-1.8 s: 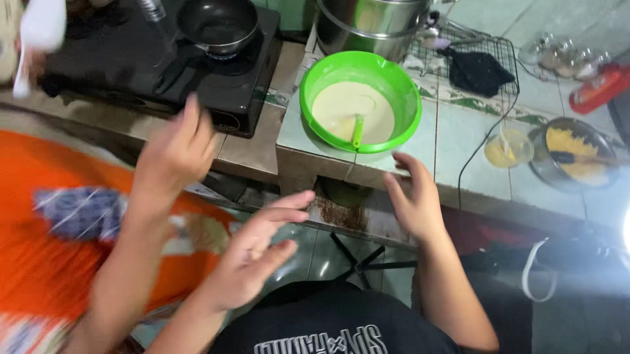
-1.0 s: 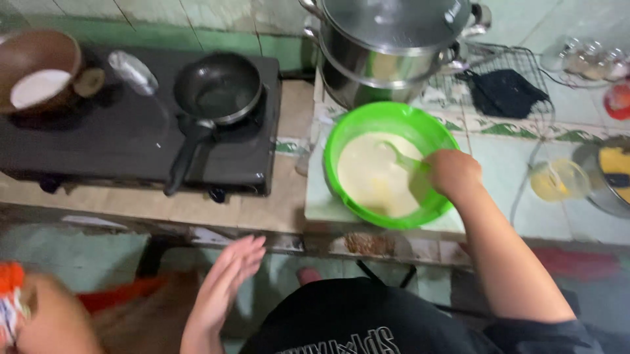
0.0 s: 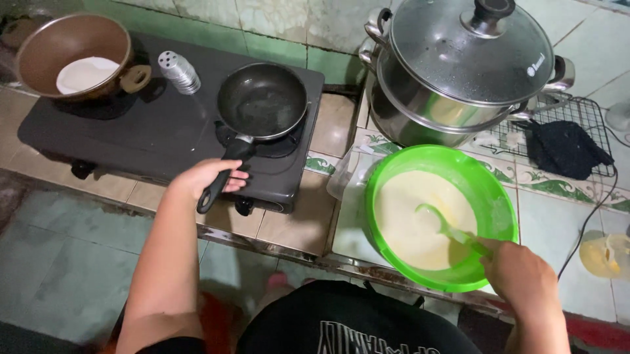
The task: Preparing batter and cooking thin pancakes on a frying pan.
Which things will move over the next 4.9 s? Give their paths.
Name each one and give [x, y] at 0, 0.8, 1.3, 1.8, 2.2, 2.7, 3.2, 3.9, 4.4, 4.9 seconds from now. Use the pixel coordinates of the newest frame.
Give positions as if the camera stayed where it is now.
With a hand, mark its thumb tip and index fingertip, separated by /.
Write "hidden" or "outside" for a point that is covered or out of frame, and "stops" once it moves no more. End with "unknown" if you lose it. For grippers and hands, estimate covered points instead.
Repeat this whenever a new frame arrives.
small black frying pan: [260, 106] [331, 85] [428, 115] [477, 174] [480, 182] [477, 194] [466, 185] [453, 176] [441, 170] [430, 165]
green plastic ladle: [457, 234] [493, 231] [533, 257] [542, 256] [496, 253] [532, 255] [487, 275] [455, 251] [489, 232] [498, 276]
left hand: [240, 162]/[239, 172] [286, 201]/[281, 198] [349, 233]/[336, 220] [374, 262]/[360, 246] [376, 260]/[368, 244] [362, 259]/[352, 245] [353, 248]/[343, 232] [352, 246]/[339, 236] [350, 251]/[338, 241] [348, 249]/[335, 241]
right hand: [483, 262]/[475, 245] [538, 248]/[529, 242] [568, 276]/[551, 271] [564, 271]/[550, 265] [511, 275]/[496, 263] [554, 270]/[542, 262] [519, 284]/[505, 277] [487, 262]/[472, 254] [520, 244]/[505, 240] [531, 280]/[518, 275]

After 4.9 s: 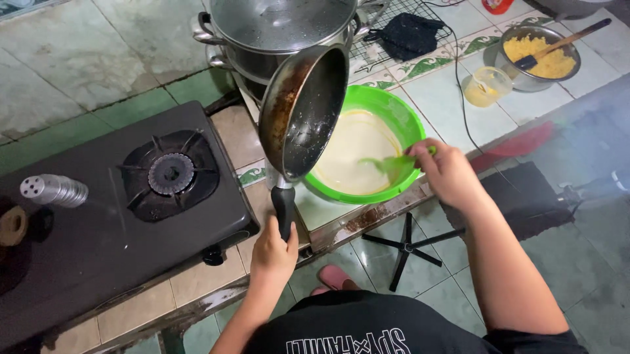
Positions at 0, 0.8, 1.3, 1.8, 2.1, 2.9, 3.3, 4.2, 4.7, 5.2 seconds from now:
small black frying pan: [303, 118] [307, 118] [302, 120] [301, 117] [301, 115] [290, 122] [279, 122] [260, 132] [260, 122] [264, 127]
green plastic ladle: [394, 161] [393, 164] [357, 155] [400, 132] [358, 132] [369, 168] [356, 134] [386, 165] [381, 131] [351, 149]
left hand: [294, 224]/[281, 226] [292, 222]/[278, 221] [289, 222]/[277, 222] [291, 222]/[279, 218] [292, 220]/[278, 215] [283, 224]/[268, 221] [276, 228]/[260, 219] [265, 239]/[251, 233] [271, 235]/[260, 233] [283, 240]/[273, 235]
right hand: [416, 148]/[410, 151] [418, 155]/[410, 157] [381, 145]/[373, 149] [418, 121]/[412, 125] [375, 138]/[369, 137] [396, 170]/[389, 172] [378, 143]/[375, 144] [435, 144]/[423, 152] [404, 149]/[394, 140] [368, 164]/[362, 160]

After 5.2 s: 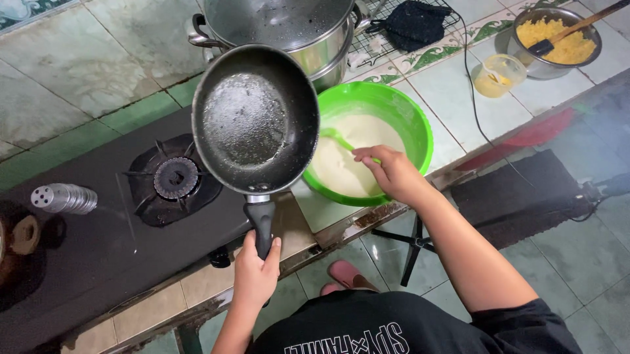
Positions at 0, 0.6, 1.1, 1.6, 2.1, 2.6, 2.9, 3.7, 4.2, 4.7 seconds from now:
small black frying pan: [256, 127] [252, 136] [248, 160] [238, 181] [245, 181] [247, 183] [247, 183] [249, 175] stops
green plastic ladle: [346, 146] [394, 145] [383, 122] [398, 155] [396, 120] [354, 149] [392, 167] [404, 125] [399, 150] [384, 134]
left hand: [280, 241]/[271, 237] [284, 248]/[280, 247] [282, 268]/[280, 268] [289, 278]/[287, 278] [296, 282]/[298, 281] [295, 281]/[297, 281] [292, 284]/[293, 284] [284, 282]/[285, 282] stops
right hand: [365, 161]/[359, 157] [422, 142]/[412, 143] [407, 119]/[399, 119] [429, 127]/[419, 138] [431, 122]/[423, 128] [385, 145]/[378, 152] [433, 150]/[417, 155] [435, 119]/[426, 121] [448, 118]/[436, 130] [420, 142]/[412, 142]

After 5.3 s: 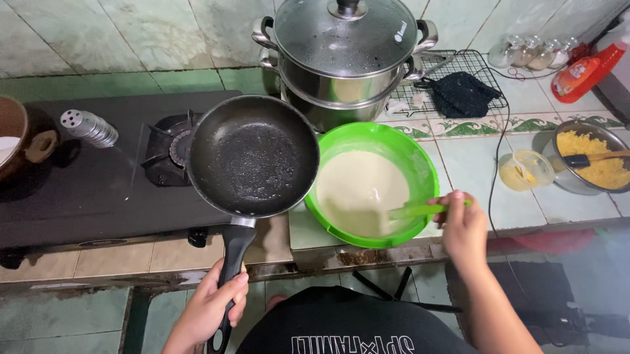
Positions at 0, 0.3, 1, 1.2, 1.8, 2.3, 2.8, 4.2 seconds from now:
small black frying pan: [253, 164] [256, 166] [258, 167] [258, 167] [252, 169] [252, 168] [241, 167] [247, 151]
green plastic ladle: [415, 210] [377, 194] [394, 171] [377, 168] [394, 192] [387, 165] [387, 198] [384, 178]
left hand: [244, 275]/[247, 275] [247, 274]/[249, 274] [250, 275]/[252, 273] [251, 275]/[252, 274] [246, 277]/[249, 277] [247, 277]/[248, 275] [239, 273]/[240, 271] [239, 252]/[239, 254]
right hand: [457, 191]/[443, 202] [421, 181]/[409, 186] [413, 170]/[407, 171] [401, 168]/[393, 172] [429, 188]/[419, 194] [406, 173]/[400, 169] [427, 176]/[416, 186] [439, 161]/[425, 171]

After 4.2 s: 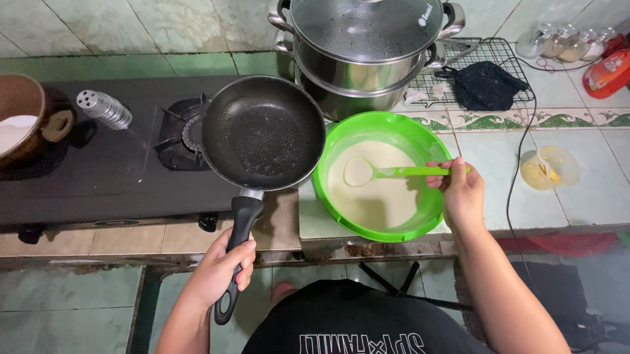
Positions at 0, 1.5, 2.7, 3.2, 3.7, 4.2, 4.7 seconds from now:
small black frying pan: [262, 140] [301, 141] [309, 118] [287, 117] [271, 129] [257, 139] [250, 135]
green plastic ladle: [402, 172] [464, 123] [365, 88] [353, 109] [331, 115] [303, 104] [287, 89]
left hand: [251, 241]/[251, 243] [270, 240]/[270, 240] [279, 228]/[278, 224] [255, 220]/[252, 222] [241, 205]/[236, 209] [250, 207]/[242, 220] [262, 207]/[252, 228]
right hand: [462, 157]/[445, 167] [568, 100]/[545, 107] [426, 86]/[411, 92] [415, 102]/[400, 109] [364, 120]/[355, 123] [323, 102]/[317, 101] [311, 77]/[309, 83]

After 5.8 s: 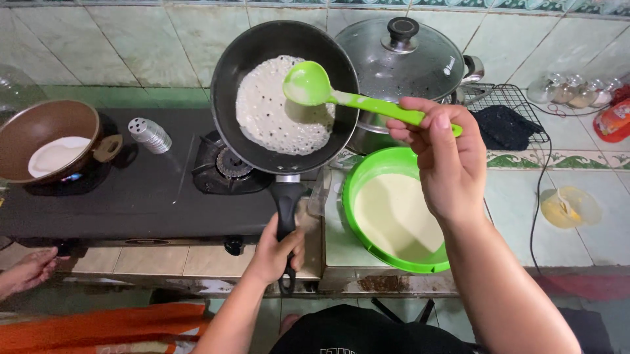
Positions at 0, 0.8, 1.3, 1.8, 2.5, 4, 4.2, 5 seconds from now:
small black frying pan: [285, 105] [277, 138] [236, 157] [227, 151] [229, 146] hidden hidden hidden
green plastic ladle: [362, 102] [354, 149] [437, 211] [419, 229] [402, 221] [546, 337] [546, 337] hidden
left hand: [302, 233]/[297, 227] [271, 237]/[271, 237] [238, 234]/[237, 235] [222, 218]/[222, 219] [222, 213]/[222, 213] unknown
right hand: [443, 116]/[424, 120] [421, 166]/[410, 166] [487, 234]/[475, 232] [441, 258]/[440, 255] [393, 256]/[399, 247] outside outside unknown

